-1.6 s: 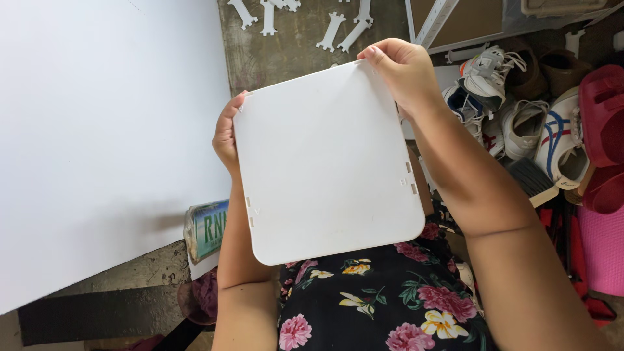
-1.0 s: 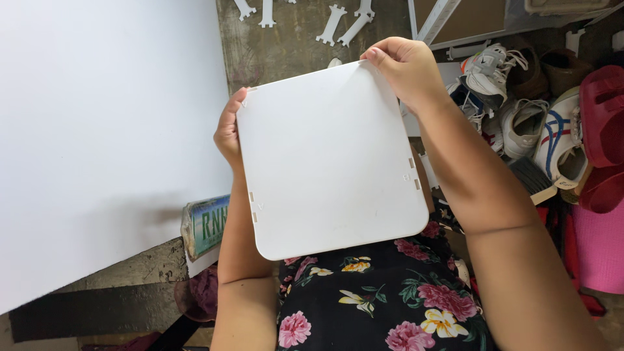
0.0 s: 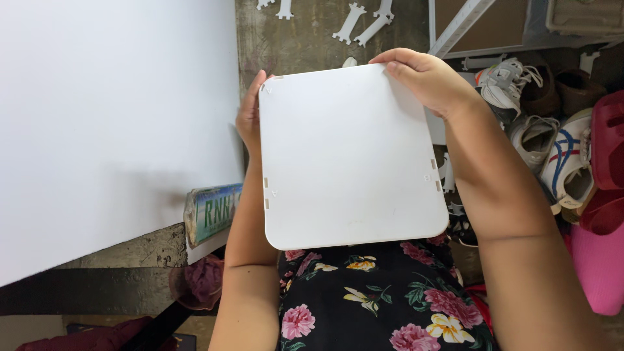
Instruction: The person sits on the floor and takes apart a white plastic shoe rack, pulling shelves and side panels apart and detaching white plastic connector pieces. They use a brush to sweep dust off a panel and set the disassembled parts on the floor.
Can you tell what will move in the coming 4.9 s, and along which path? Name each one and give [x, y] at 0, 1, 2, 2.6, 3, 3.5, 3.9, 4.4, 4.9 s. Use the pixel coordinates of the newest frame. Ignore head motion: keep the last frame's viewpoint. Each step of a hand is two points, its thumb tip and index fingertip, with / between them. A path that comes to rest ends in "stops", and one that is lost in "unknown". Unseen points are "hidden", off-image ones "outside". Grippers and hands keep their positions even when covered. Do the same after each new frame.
white two-tier plastic rack section: [351, 158] [373, 146] [363, 148] [353, 146] [354, 145] [364, 142] [359, 165] [338, 154] [337, 162]
left hand: [278, 95]/[262, 75] [306, 76]/[291, 69] [324, 166]/[338, 165] [324, 154]/[342, 145] [322, 153]/[336, 144] [329, 169]/[337, 150] [305, 207]/[287, 163] [400, 237]/[418, 166] [413, 263]/[419, 189]
right hand: [391, 69]/[376, 67] [306, 56]/[306, 58] [316, 156]/[277, 112] [346, 227]/[317, 193] [345, 231]/[315, 196] [349, 251]/[314, 200] [457, 207]/[456, 161] [412, 197]/[408, 156] [397, 214]/[392, 171]

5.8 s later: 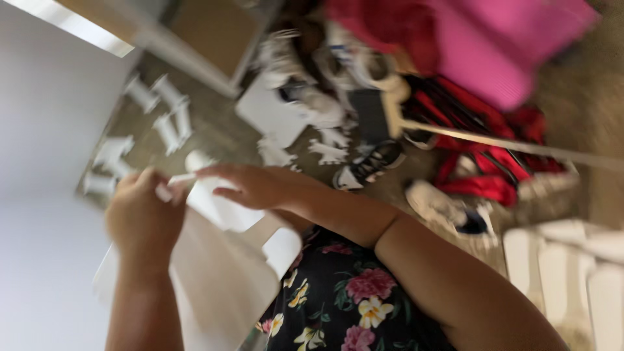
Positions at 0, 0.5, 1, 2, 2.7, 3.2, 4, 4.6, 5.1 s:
white two-tier plastic rack section: [210, 268] [211, 225] [206, 232] [206, 251] [209, 254] [219, 233] [223, 225] stops
left hand: [179, 186]/[168, 187] [163, 162]/[155, 163] [156, 167]/[142, 172] [163, 177]/[155, 184] [80, 225]/[82, 241] [142, 287]/[131, 277] [127, 241]/[139, 230] [128, 242]/[144, 229] [128, 241]/[146, 229]
right hand: [214, 192]/[197, 172] [250, 176]/[237, 162] [246, 184]/[232, 171] [252, 206]/[240, 195] [259, 209]/[247, 198] [243, 139]/[232, 130] [185, 135]/[182, 148] [243, 244]/[190, 257] [172, 230]/[133, 217]

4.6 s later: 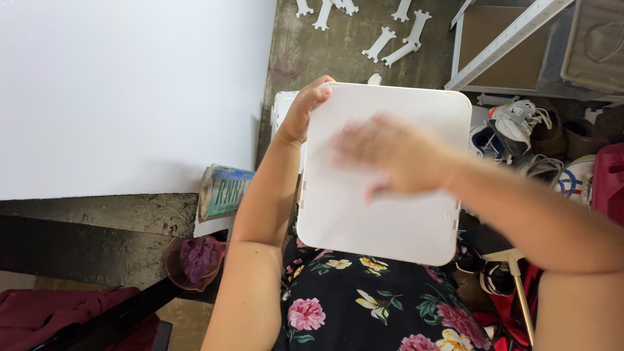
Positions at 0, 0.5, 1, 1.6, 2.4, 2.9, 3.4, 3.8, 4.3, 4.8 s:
white two-tier plastic rack section: [384, 174] [384, 174] [394, 163] [389, 175] [382, 177] [376, 179] [381, 182] [385, 180] [383, 183] [380, 176]
left hand: [329, 90]/[338, 95] [327, 88]/[339, 97] [327, 77]/[347, 82] [326, 83]/[342, 93] [324, 86]/[340, 94] [321, 89]/[335, 98] [327, 89]/[340, 100] [326, 86]/[340, 98] [321, 89]/[331, 78] [319, 93]/[336, 91]
right hand: [374, 198]/[339, 154] [366, 129]/[357, 84] [335, 272]/[293, 227] [439, 65]/[447, 49] [531, 85]/[594, 36] [438, 273]/[401, 231] [358, 264]/[337, 202] [450, 130]/[442, 96] [502, 157]/[494, 139] [507, 126]/[566, 81]

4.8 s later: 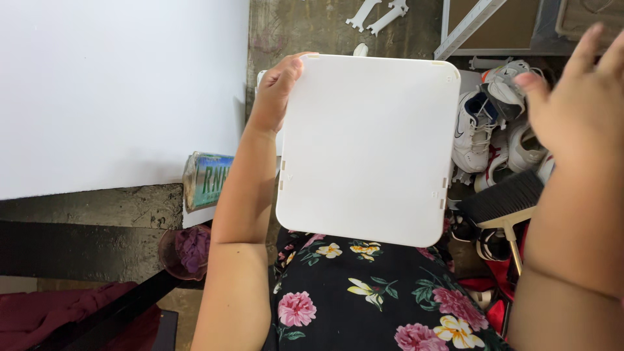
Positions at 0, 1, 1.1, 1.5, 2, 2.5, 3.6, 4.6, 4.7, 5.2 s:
white two-tier plastic rack section: [369, 149] [375, 147] [372, 144] [360, 150] [344, 154] [343, 155] [411, 32] [285, 46] [277, 43] [278, 45]
white and grey sneaker with yellow heel: [361, 51] [361, 51] [361, 51] [361, 51] [361, 51] [361, 51] hidden [360, 81] [358, 77] [443, 83]
left hand: [297, 63]/[316, 59] [304, 59]/[322, 54] [301, 57]/[319, 53] [308, 59]/[328, 57] [284, 136]/[307, 102] [279, 185]/[296, 159] [299, 36]/[310, 33] [277, 58]/[271, 52] stops
right hand: [503, 84]/[568, 26] [381, 172]/[354, 131] [450, 96]/[456, 53] [407, 187]/[401, 145] [468, 160]/[433, 131] [454, 193]/[422, 152] [460, 30]/[441, 19] [353, 97]/[371, 96] [355, 96]/[367, 92] [443, 118]/[458, 108]

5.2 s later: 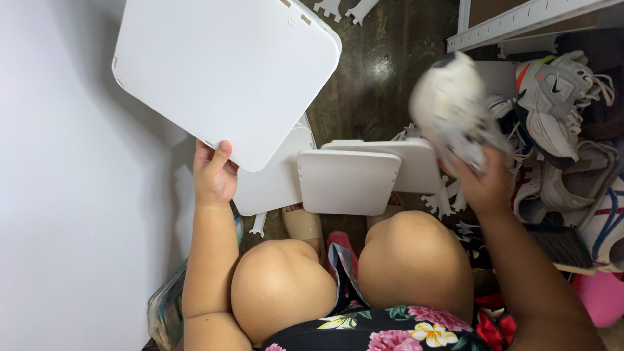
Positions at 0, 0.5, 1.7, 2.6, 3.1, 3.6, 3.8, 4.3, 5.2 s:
white two-tier plastic rack section: [224, 66] [221, 71] [343, 65] [329, 74] stops
white square plastic panel: [348, 181] [348, 181] [464, 127] [459, 123] [307, 111] [361, 105] [358, 105] [394, 110] [443, 233]
white and grey sneaker with yellow heel: [456, 112] [516, 223] [499, 251] stops
long-handled broom with black bristles: [565, 250] [565, 250] [565, 250] [565, 250] [565, 250] [565, 250] [565, 250] [524, 243] [480, 244]
left hand: [226, 141]/[215, 120] [226, 145]/[216, 124] [307, 102]/[300, 81] [307, 135]/[315, 118] [228, 178]/[244, 157] [307, 121]/[313, 108] [307, 125]/[313, 113] [336, 177]/[336, 130] [387, 245]/[385, 196]
right hand: [455, 159]/[476, 145] [501, 246]/[520, 242] [501, 121]/[517, 103] [508, 139]/[523, 122] [417, 274]/[418, 234] [389, 289]/[394, 278] [412, 260]/[417, 247] [507, 298]/[539, 290] [501, 342]/[508, 318]

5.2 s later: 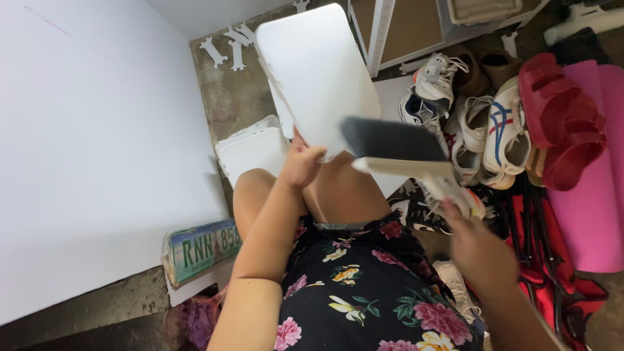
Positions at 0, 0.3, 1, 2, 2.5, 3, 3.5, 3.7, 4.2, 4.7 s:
white square plastic panel: [317, 80] [410, 149] [368, 107] [287, 61] [265, 75] [262, 54] [275, 68] [303, 66] [215, 102] [239, 112]
long-handled broom with black bristles: [398, 148] [479, 35] [600, 72] [323, 103] [349, 84] [312, 101] [357, 61] [308, 111] [569, 94] [588, 189]
left hand: [327, 153]/[316, 117] [354, 204]/[363, 164] [337, 183]/[343, 146] [280, 136]/[283, 116] [263, 135]/[265, 119] [252, 119]/[257, 99] [269, 133]/[268, 119] [287, 150]/[286, 136] [201, 147]/[194, 134] [221, 137]/[220, 127]
right hand: [451, 229]/[441, 198] [482, 149]/[485, 131] [515, 178]/[547, 155] [403, 186]/[394, 162] [389, 177]/[379, 149] [398, 176]/[394, 159] [413, 171]/[414, 153] [389, 170]/[381, 151] [574, 201]/[597, 177] [527, 227]/[581, 214]

